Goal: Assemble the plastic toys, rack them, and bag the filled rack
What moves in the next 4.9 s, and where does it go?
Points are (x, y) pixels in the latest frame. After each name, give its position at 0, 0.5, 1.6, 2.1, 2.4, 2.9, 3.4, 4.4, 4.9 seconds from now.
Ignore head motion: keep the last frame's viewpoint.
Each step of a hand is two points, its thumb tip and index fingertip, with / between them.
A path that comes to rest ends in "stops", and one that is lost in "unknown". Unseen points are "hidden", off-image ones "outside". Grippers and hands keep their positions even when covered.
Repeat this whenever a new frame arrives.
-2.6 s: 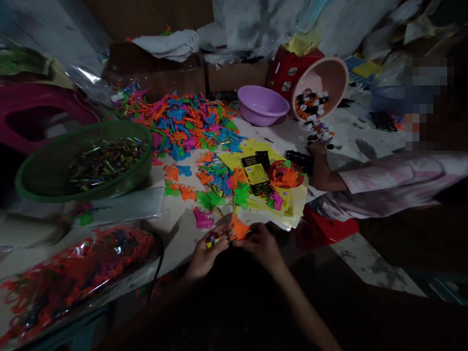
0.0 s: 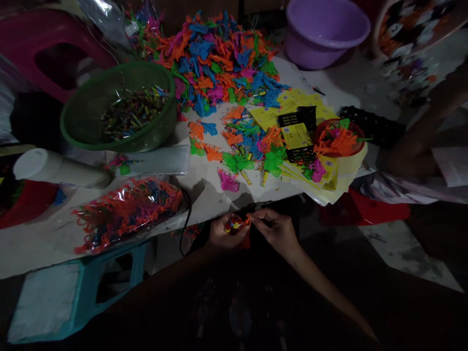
bunch of small colorful sticks: (234, 225) (237, 221) (233, 200) (233, 196) (233, 196) (227, 194) (221, 183) (222, 197) (223, 200)
orange plastic toy: (244, 232) (246, 227) (244, 221) (242, 217) (241, 218) (234, 214) (249, 185) (253, 189) (248, 191)
left hand: (248, 226)/(241, 224) (250, 224)/(244, 218) (254, 205)/(250, 190) (249, 201)/(249, 190) (247, 200)/(250, 193) (244, 198)/(247, 192) (235, 181)/(235, 169) (236, 196)/(234, 186) (235, 200)/(238, 216)
right hand: (252, 219)/(250, 219) (255, 214)/(255, 212) (270, 192)/(265, 189) (250, 195)/(248, 203) (251, 192)/(252, 203) (245, 193)/(247, 200) (244, 199)/(246, 203) (249, 188)/(250, 187) (244, 193)/(244, 191)

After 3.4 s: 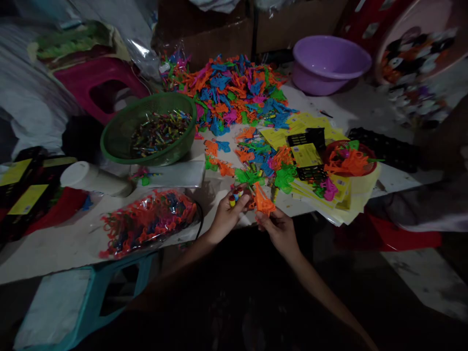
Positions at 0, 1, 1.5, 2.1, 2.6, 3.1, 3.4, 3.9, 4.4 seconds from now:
bunch of small colorful sticks: (235, 198) (235, 211) (236, 215) (242, 216) (221, 208) (234, 211) (234, 211) (241, 206) hidden
orange plastic toy: (262, 201) (265, 205) (260, 207) (259, 197) (279, 159) (279, 159) (279, 159) (279, 159) hidden
pink plastic toy: (237, 188) (237, 188) (237, 188) (237, 188) (238, 194) (252, 198) (252, 199) (253, 185) (273, 160)
left hand: (249, 196)/(248, 186) (248, 212)/(246, 202) (248, 215)/(251, 232) (254, 215)/(254, 216) (229, 206)/(228, 203) (243, 211)/(245, 208) (244, 212)/(243, 206) (246, 213)/(245, 198) (226, 203)/(224, 196)
right hand: (257, 214)/(258, 219) (261, 204)/(262, 203) (257, 209)/(256, 206) (259, 196)/(260, 198) (233, 202)/(240, 198) (250, 198)/(252, 192) (249, 199)/(251, 191) (253, 186)/(256, 181) (221, 172)/(225, 167)

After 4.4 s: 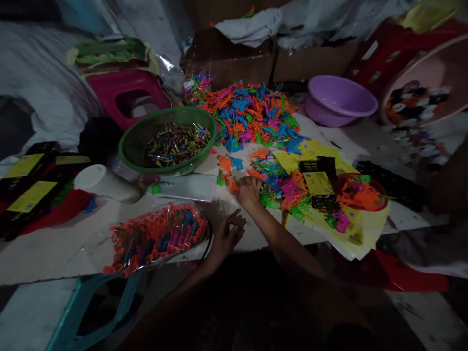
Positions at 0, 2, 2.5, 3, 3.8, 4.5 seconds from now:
handful of small colorful sticks: hidden hidden hidden (162, 122) (256, 215) (248, 211)
right hand: (234, 188)/(237, 184) (261, 200)/(263, 189) (260, 201)/(263, 190) (263, 201)/(264, 190) (266, 205)/(262, 209) (252, 206)/(245, 202)

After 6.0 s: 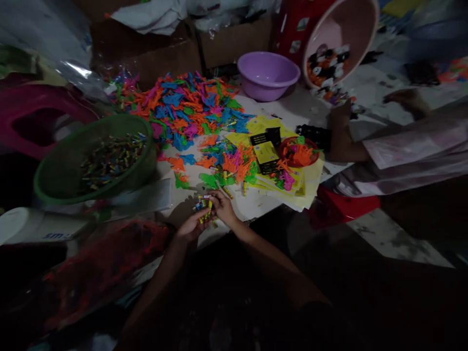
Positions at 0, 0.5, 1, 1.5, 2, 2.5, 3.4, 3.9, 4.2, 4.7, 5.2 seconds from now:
handful of small colorful sticks: (205, 207) (203, 211) (190, 221) (198, 217) (163, 223) (182, 222) (186, 223) (171, 219) (180, 214) (192, 215) (201, 220)
green and orange plastic toy: (182, 181) (182, 181) (182, 181) (182, 181) (182, 181) (182, 181) (182, 181) (179, 181) (202, 191) (210, 197) (217, 198)
left hand: (210, 210)/(212, 208) (212, 211)/(213, 211) (203, 216)/(202, 216) (206, 216)/(209, 213) (178, 219)/(176, 219) (190, 218)/(192, 217) (196, 223)/(197, 217) (182, 215)/(183, 215) (192, 211)/(192, 214) (205, 216)/(202, 209) (211, 218)/(207, 209)
right hand: (211, 197)/(207, 195) (209, 206)/(204, 205) (212, 212)/(212, 207) (203, 211)/(202, 205) (205, 211)/(203, 212) (203, 210)/(198, 205) (190, 241)/(183, 214) (181, 187)/(185, 182) (198, 199)/(202, 196) (204, 204)/(209, 208) (211, 204)/(212, 209)

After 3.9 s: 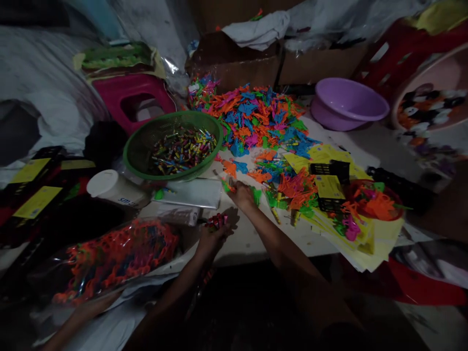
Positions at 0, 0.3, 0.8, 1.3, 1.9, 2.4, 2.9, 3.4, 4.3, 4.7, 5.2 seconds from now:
handful of small colorful sticks: (217, 222) (229, 222) (242, 228) (249, 237) (253, 245) (251, 238) (243, 234) (238, 233) (219, 248) (226, 226) (229, 220)
green and orange plastic toy: (228, 185) (258, 208) (270, 218) (274, 221) (278, 226) (262, 228) (263, 238) (259, 245) (279, 235) hidden hidden
green plastic toy: (255, 194) (255, 194) (255, 194) (255, 194) (255, 194) (255, 194) (255, 194) (255, 194) (255, 194) (253, 201) (250, 230)
left hand: (230, 223)/(227, 222) (244, 225)/(240, 226) (258, 236)/(252, 225) (262, 240)/(257, 228) (265, 251)/(263, 234) (266, 242)/(257, 232) (259, 237)/(259, 234) (258, 240)/(253, 237) (236, 252)/(231, 252) (242, 230)/(237, 230) (244, 223)/(240, 220)
right hand: (229, 192)/(232, 188) (253, 214)/(255, 212) (262, 224)/(264, 230) (268, 226)/(264, 231) (268, 232)/(263, 233) (259, 250)/(257, 233) (265, 238)/(276, 232) (271, 233)/(268, 237) (290, 228)/(287, 242) (264, 206)/(264, 200) (258, 225)/(250, 218)

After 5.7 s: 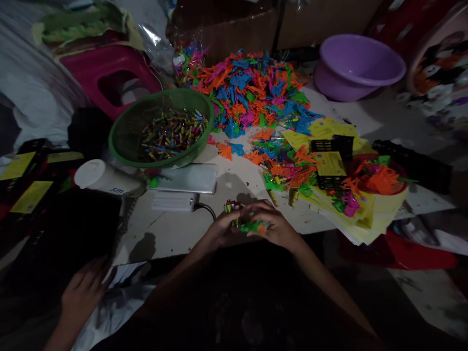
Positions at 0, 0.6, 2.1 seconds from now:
handful of small colorful sticks: (233, 210) (241, 217) (234, 212)
green plastic toy: (253, 227) (266, 210) hidden
blue plastic toy: (237, 149) (237, 149) (242, 199)
left hand: (240, 205)/(243, 204) (253, 224)/(249, 214) (241, 211)/(233, 196)
right hand: (251, 226)/(252, 218) (257, 205)/(263, 210) (287, 184)/(289, 172)

